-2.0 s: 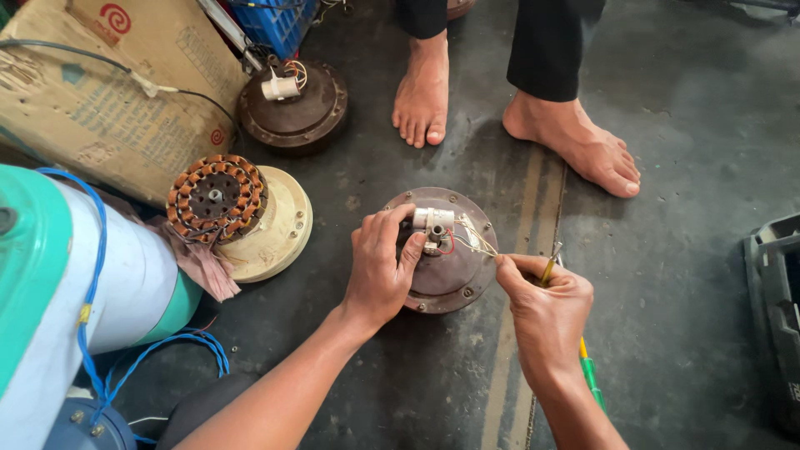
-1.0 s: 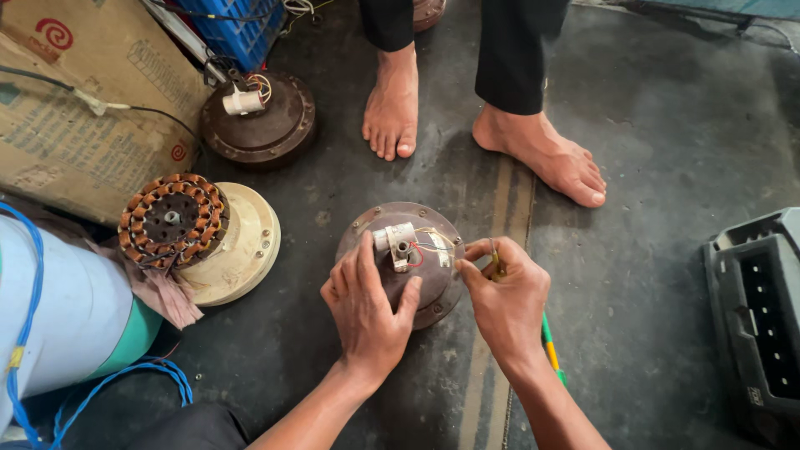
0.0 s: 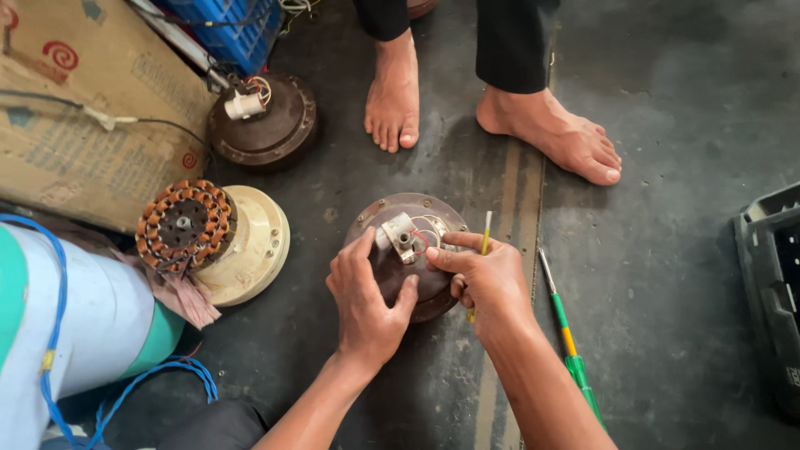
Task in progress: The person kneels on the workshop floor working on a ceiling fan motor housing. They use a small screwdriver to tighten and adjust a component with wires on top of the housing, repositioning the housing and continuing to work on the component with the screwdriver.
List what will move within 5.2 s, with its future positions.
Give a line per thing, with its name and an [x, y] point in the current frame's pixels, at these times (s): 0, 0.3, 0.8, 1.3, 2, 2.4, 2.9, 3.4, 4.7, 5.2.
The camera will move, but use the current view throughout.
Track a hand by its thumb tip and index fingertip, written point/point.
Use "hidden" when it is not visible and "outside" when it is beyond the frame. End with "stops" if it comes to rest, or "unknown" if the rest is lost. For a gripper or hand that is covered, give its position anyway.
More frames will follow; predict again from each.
brown fan motor housing with capacitor: [409, 255] [403, 256] [394, 255] [390, 254] [386, 253] stops
small yellow screwdriver: [481, 262] [472, 243] [446, 217] [440, 208] [430, 205] [433, 205] [434, 208] [426, 210] [420, 209] [417, 210]
left hand: [413, 282]/[371, 230] [396, 271]/[361, 229] [378, 238]/[353, 227] [371, 236]/[351, 225] [357, 234]/[335, 221] [358, 236]/[337, 222] [376, 229]/[349, 231] [359, 222]/[351, 220] [365, 221]/[354, 219] [366, 222]/[354, 217]
right hand: [431, 253]/[443, 237] [426, 246]/[430, 244] [410, 241]/[411, 233] [400, 234]/[400, 230] [390, 225]/[392, 221] [391, 225]/[395, 221] [391, 229]/[394, 225] [382, 230]/[388, 227] [380, 236]/[386, 233] [378, 239]/[382, 234]

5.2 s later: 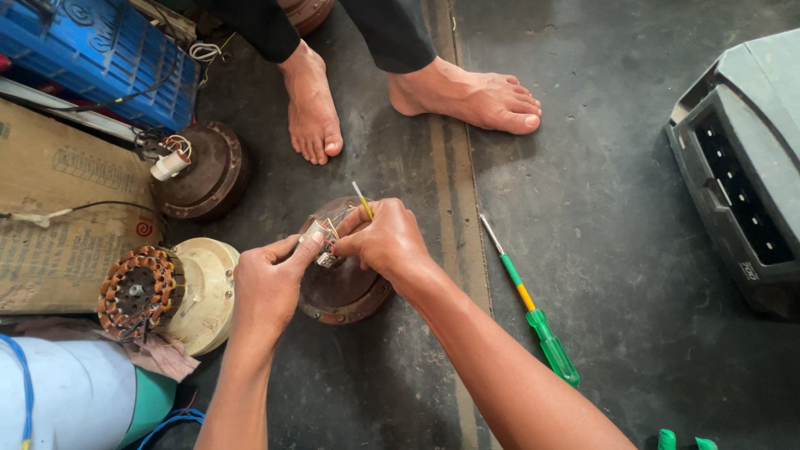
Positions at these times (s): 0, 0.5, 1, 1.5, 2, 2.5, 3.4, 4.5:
small yellow screwdriver: [368, 209] [364, 210] [367, 211] [380, 207] [367, 215] [382, 269] [373, 281] [376, 284]
left hand: [318, 236]/[312, 233] [319, 239]/[312, 233] [320, 241]/[307, 241] [337, 242]/[338, 216] [327, 241]/[340, 234] [321, 240]/[335, 234] stops
right hand: [337, 248]/[341, 241] [337, 250]/[340, 242] [336, 252]/[337, 243] [347, 246]/[353, 224] [340, 251]/[355, 219] [383, 289]/[379, 253] [375, 291]/[371, 272] [375, 291]/[373, 273]

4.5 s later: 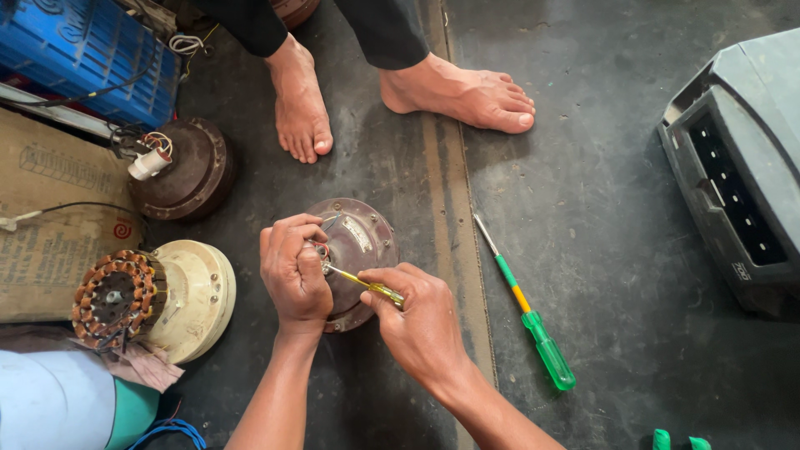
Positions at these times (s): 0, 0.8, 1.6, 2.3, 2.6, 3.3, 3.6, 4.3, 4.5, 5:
small yellow screwdriver: [368, 286] [351, 281] [361, 289] [361, 289] [361, 288] [360, 293] [364, 285] [359, 284] [359, 284] [350, 282]

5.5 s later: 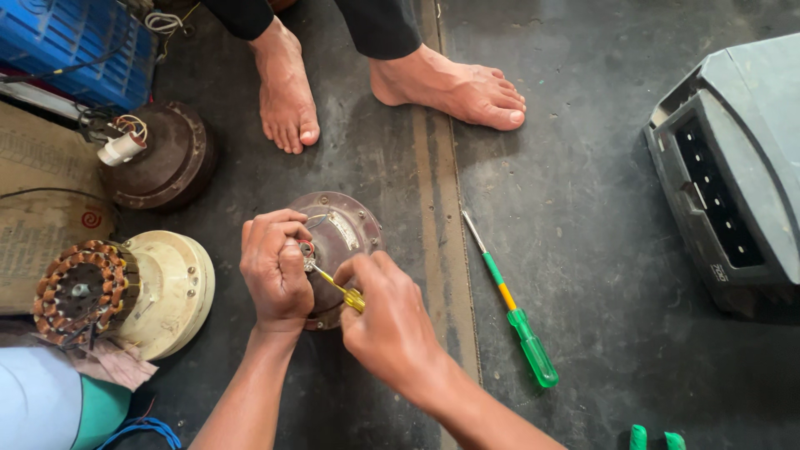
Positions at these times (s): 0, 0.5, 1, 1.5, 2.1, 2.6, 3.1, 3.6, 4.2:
brown fan motor housing with capacitor: [325, 259] [324, 259] [326, 259] [326, 259] [328, 259] [333, 257] [340, 260] stops
small yellow screwdriver: [342, 291] [339, 285] [332, 279] [342, 280] [354, 291] [356, 284] [369, 288] [411, 228] [419, 244]
left hand: [293, 241]/[304, 237] [292, 242]/[306, 240] [295, 241]/[309, 241] [294, 240]/[307, 239] [296, 240]/[308, 241] [307, 234]/[311, 220] [319, 237]/[302, 213] [341, 234]/[316, 203] [388, 246]/[395, 230]
right hand: [347, 297]/[345, 273] [343, 284]/[340, 283] [338, 295]/[336, 277] [343, 295]/[339, 272] [354, 272]/[344, 277] [355, 291]/[361, 266] [371, 291]/[362, 287] [390, 244]/[392, 211] [403, 239]/[404, 227]

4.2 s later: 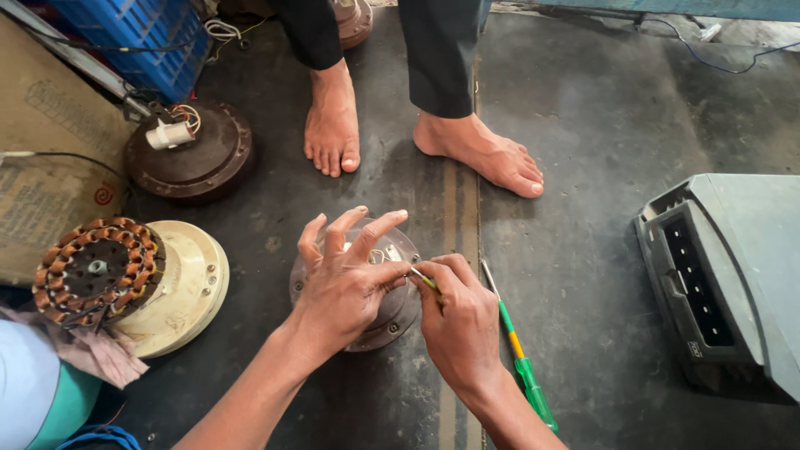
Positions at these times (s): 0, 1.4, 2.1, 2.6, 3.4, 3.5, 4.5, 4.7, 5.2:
small yellow screwdriver: [431, 285] [452, 271] [396, 297] [394, 277] [391, 273] [391, 273] [385, 271] [388, 271] [386, 278]
left hand: [400, 281]/[409, 268] [392, 311]/[396, 266] [338, 293]/[364, 237] [339, 280]/[354, 230] [339, 277]/[354, 226] [340, 277]/[354, 226] [339, 275]/[354, 226] [342, 282]/[354, 227] [338, 290]/[351, 234]
right hand: [417, 278]/[421, 266] [409, 278]/[403, 268] [382, 312]/[372, 298] [377, 287]/[385, 274] [374, 278]/[383, 269] [373, 277]/[382, 269] [362, 274]/[373, 265] [363, 280]/[372, 263] [369, 285]/[369, 268]

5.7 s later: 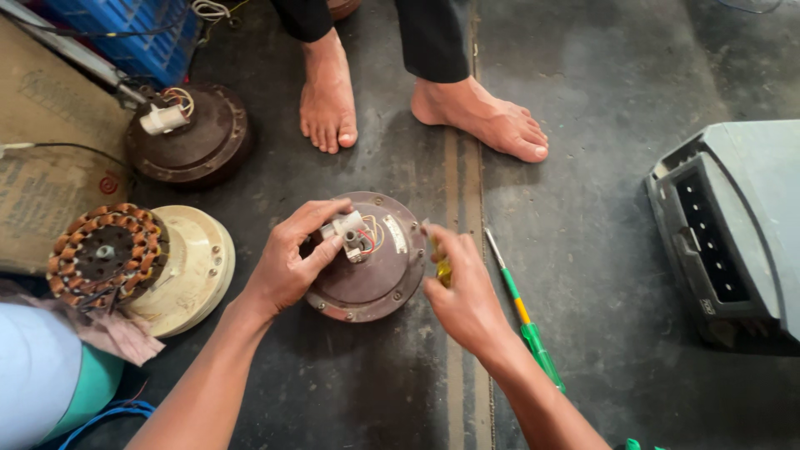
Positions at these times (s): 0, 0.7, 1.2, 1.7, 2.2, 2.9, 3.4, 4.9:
small yellow screwdriver: [441, 264] [398, 274] [394, 272] [395, 272] [398, 279] [392, 272] stops
left hand: [336, 243]/[346, 205] [341, 218]/[357, 211] [339, 215]/[353, 212] [341, 214]/[355, 212] [337, 214]/[351, 211] stops
right hand: [424, 275]/[423, 228] [407, 292]/[400, 265] [408, 291]/[396, 266] [405, 289]/[397, 265] [395, 286]/[398, 268] [397, 273]/[397, 267] [400, 274]/[394, 270] [393, 264]/[387, 263]

